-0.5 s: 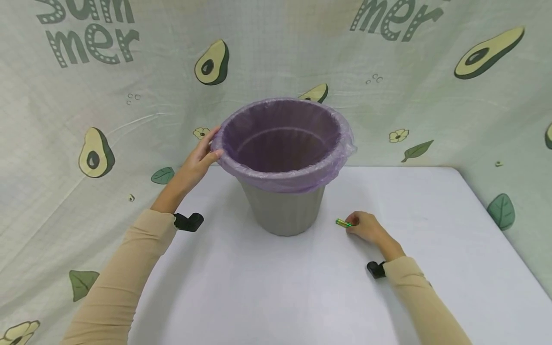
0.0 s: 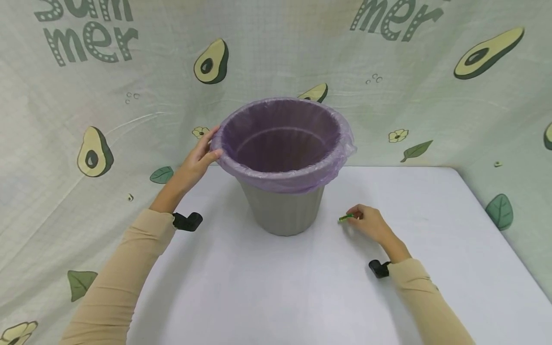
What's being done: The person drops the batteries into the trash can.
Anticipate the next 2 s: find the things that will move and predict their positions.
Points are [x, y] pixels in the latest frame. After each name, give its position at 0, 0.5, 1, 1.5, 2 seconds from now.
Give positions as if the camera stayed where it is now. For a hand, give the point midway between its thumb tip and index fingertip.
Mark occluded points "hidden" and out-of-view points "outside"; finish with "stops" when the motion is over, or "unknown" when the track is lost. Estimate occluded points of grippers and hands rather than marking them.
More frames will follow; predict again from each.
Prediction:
green and yellow battery: [347, 218] [350, 189] [364, 158] [365, 133] [341, 137]
right hand: [353, 218] [357, 188] [375, 151] [378, 124] [350, 129]

